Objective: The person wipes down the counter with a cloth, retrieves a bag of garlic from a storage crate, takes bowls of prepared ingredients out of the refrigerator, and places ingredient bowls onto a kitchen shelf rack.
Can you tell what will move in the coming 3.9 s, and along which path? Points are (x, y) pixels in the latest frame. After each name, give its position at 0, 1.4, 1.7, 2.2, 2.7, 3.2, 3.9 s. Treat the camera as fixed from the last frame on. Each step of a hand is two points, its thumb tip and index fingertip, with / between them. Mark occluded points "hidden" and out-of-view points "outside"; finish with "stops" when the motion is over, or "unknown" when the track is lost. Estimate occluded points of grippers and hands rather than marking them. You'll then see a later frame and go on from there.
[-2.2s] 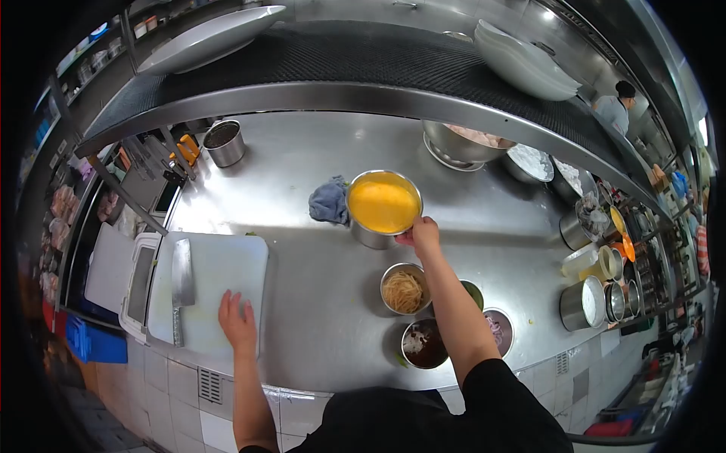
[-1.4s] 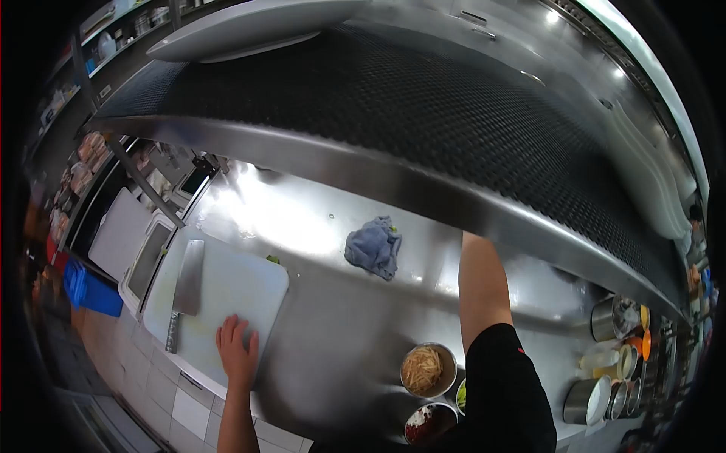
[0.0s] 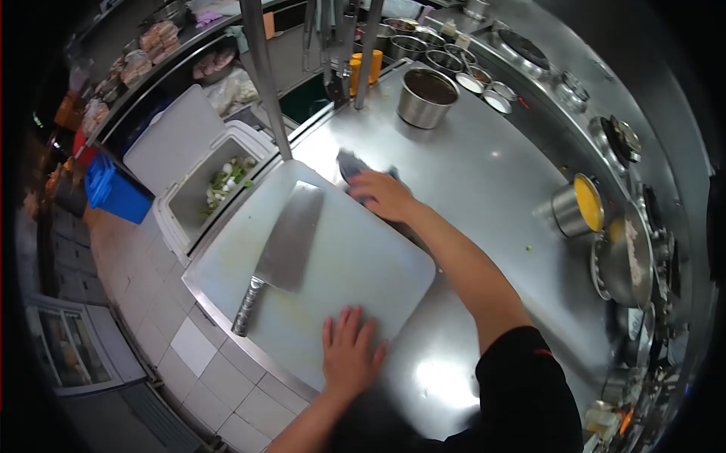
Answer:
blue-gray cloth: (361, 176) (557, 275) (517, 333) (596, 387) (589, 328) (574, 400) (522, 338)
steel cup of shredded ginger: (522, 396) (522, 396) (522, 396) (515, 406) (524, 391) (556, 310) (558, 304)
steel cup of sliced green vegetables: (539, 419) (539, 419) (539, 419) (539, 419) (539, 419) (539, 419) (485, 419)
left hand: (382, 343)/(373, 322) (400, 348)/(391, 330) (401, 348)/(395, 333) (513, 397)/(503, 396) (512, 397)/(504, 402) (557, 317)/(544, 317) (475, 433)/(473, 418)
right hand: (367, 200)/(355, 195) (552, 259)/(559, 248) (538, 333)/(528, 325) (602, 387)/(609, 390) (594, 318)/(601, 308) (588, 408)/(593, 395) (524, 353)/(537, 333)

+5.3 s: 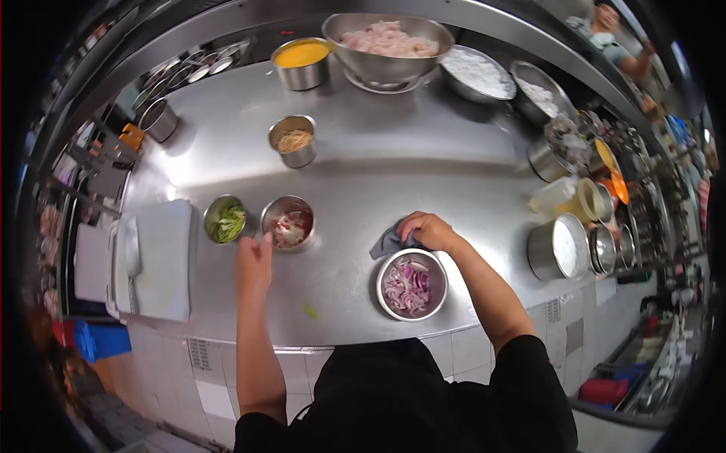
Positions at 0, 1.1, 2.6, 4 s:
blue-gray cloth: (392, 239) (363, 285) (228, 291) (228, 291)
left hand: (269, 235)/(263, 246) (276, 311)/(285, 318) (78, 315)/(83, 313) (107, 381)/(110, 387)
right hand: (420, 232)/(407, 233) (390, 287)/(375, 277) (154, 278)/(149, 261) (136, 303)/(139, 310)

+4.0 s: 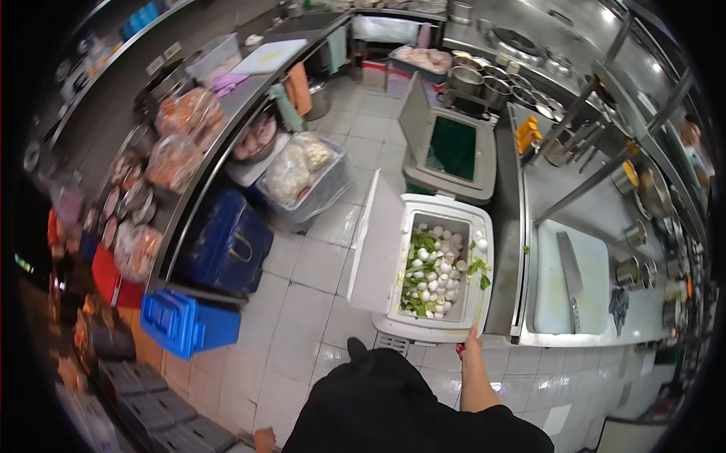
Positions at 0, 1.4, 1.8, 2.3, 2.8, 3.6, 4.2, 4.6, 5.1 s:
left hand: (275, 424)/(274, 431) (286, 162)/(290, 162) (300, 128)/(298, 132) (356, 37)/(355, 39) outside outside outside outside outside
right hand: (476, 321)/(464, 330) (448, 70)/(448, 71) (387, 31)/(387, 32) (402, 43)/(402, 46) (402, 2)/(403, 1) stops

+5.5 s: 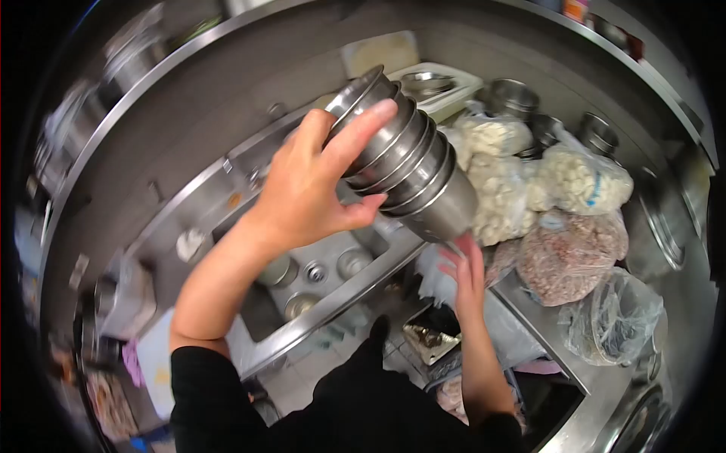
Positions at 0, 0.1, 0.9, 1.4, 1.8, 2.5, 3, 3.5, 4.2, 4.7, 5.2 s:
stack of empty steel cups: (403, 159) (373, 200) (227, 266) (189, 368) outside outside hidden hidden hidden hidden hidden
left hand: (362, 194)/(380, 104) (322, 234)/(284, 146) (195, 281)/(185, 264) (174, 400)/(140, 391) outside outside unknown
right hand: (463, 256)/(464, 235) (427, 232)/(410, 214) (213, 256)/(223, 246) (186, 334)/(183, 358) (190, 448)/outside outside unknown

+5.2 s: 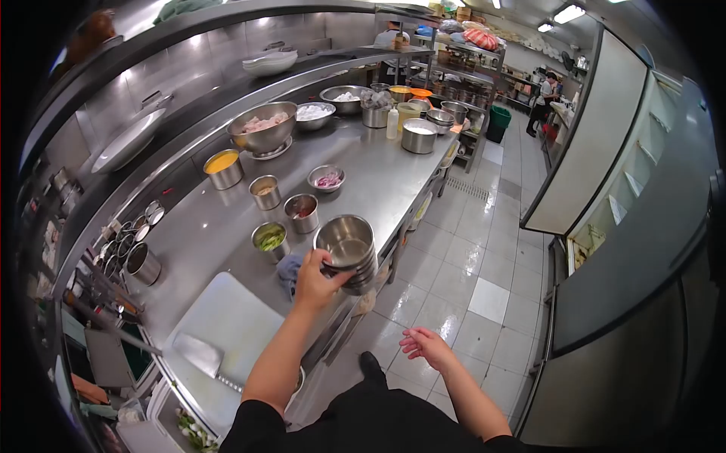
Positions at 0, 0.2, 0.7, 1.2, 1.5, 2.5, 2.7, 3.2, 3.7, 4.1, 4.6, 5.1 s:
blue-gray cloth: (290, 272) (290, 272) (318, 275) (417, 176) (422, 170) (445, 150) (441, 162) (391, 171) (375, 190) (365, 180) stops
stack of empty steel cups: (348, 254) (343, 212) (341, 196) stops
left hand: (352, 271)/(330, 259) (347, 209)/(333, 197) (347, 258)/(331, 245) (434, 171)/(436, 164) (435, 158)/(437, 156) (416, 127)/(415, 130) (418, 124)/(418, 127) (399, 135)/(399, 141) (472, 225)/(473, 231) (537, 281)/(539, 288) (671, 302)/(670, 307) (662, 306)/(661, 307)
right hand: (412, 328)/(405, 331) (437, 322)/(436, 325) (469, 339)/(470, 342) (471, 219)/(470, 223) (480, 222)/(481, 226) (446, 135)/(441, 130) (449, 141)/(446, 140) (427, 131)/(421, 126) (411, 151)/(404, 148) (453, 210)/(450, 215) (435, 250)/(435, 251) (441, 329)/(438, 330)

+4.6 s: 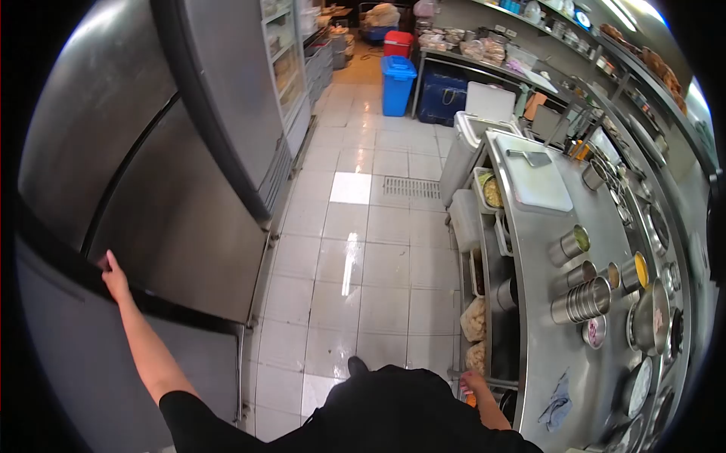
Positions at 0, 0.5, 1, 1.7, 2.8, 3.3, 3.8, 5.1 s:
gray plastic crate: hidden hidden hidden (306, 64) (306, 64) (305, 63) (312, 63) (322, 64)
left hand: (109, 247)/(107, 252) (122, 255)/(118, 266) (119, 265)/(131, 281) (303, 144)/(301, 149) (317, 71)/(317, 74) (347, 77)/(349, 80) (332, 67)/(334, 69) (316, 66)/(320, 69)
right hand: (460, 373)/(458, 374) (418, 291)/(418, 294) (418, 217)/(418, 220) (418, 166)/(417, 170) (355, 66)/(358, 68) (305, 61)/(306, 64) (319, 61)/(321, 63) (336, 58)/(334, 60)

